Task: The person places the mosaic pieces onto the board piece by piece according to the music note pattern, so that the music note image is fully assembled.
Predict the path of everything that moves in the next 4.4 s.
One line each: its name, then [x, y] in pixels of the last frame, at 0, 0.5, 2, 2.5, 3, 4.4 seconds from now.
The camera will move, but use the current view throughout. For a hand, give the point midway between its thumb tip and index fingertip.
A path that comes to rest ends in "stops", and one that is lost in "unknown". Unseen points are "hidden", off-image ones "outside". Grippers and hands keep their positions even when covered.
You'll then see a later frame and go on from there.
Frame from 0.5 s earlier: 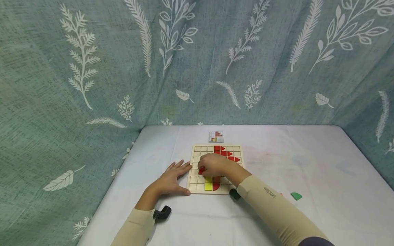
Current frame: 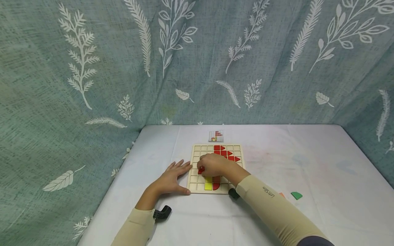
right hand: [193, 173] [192, 173] [200, 168] [199, 168] [205, 165] [252, 175]

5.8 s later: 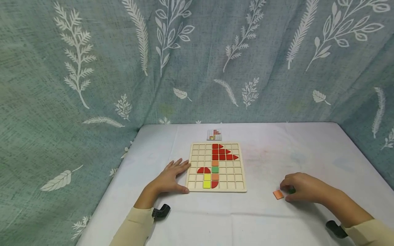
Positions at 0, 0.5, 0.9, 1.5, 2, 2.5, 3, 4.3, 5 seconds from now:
orange square mosaic piece: [278, 195] [275, 195] [261, 189] [242, 182] [229, 176] [217, 173] [208, 173] [199, 176] [200, 176]
right hand: [274, 195] [267, 195] [250, 189] [232, 183] [220, 178] [208, 176] [198, 176] [188, 177] [193, 179]

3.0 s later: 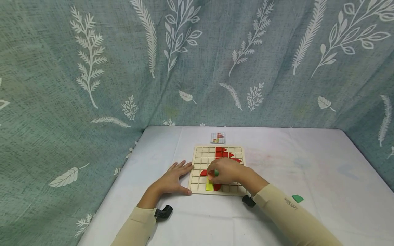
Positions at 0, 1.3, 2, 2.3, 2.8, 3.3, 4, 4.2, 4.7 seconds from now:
orange square mosaic piece: [211, 175] [202, 178] stops
right hand: [201, 177] [192, 179] [196, 181] [198, 182] [206, 186] [206, 187] [206, 189] [207, 188] [220, 182]

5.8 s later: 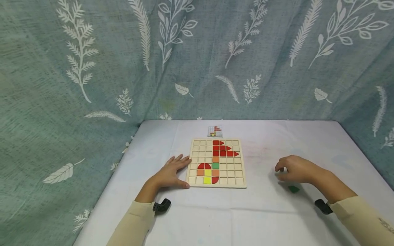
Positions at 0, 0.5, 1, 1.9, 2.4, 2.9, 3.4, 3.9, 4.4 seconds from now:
green quarter-circle mosaic piece: [294, 189] [292, 188] [284, 185] [282, 182] [280, 182] [273, 180] [259, 177] [244, 172] [228, 170]
right hand: [268, 174] [285, 190] [281, 184] [270, 184] [270, 184] [263, 182] [251, 179] [235, 174] [219, 172]

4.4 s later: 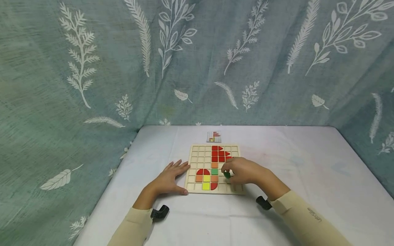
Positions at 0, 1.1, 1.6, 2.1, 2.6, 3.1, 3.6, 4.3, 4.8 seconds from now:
green quarter-circle mosaic piece: [227, 175] [200, 184] [196, 187] [197, 185] stops
right hand: [218, 177] [191, 184] [189, 189] [191, 188] [188, 188] [191, 186] [200, 181] [200, 187] [194, 180]

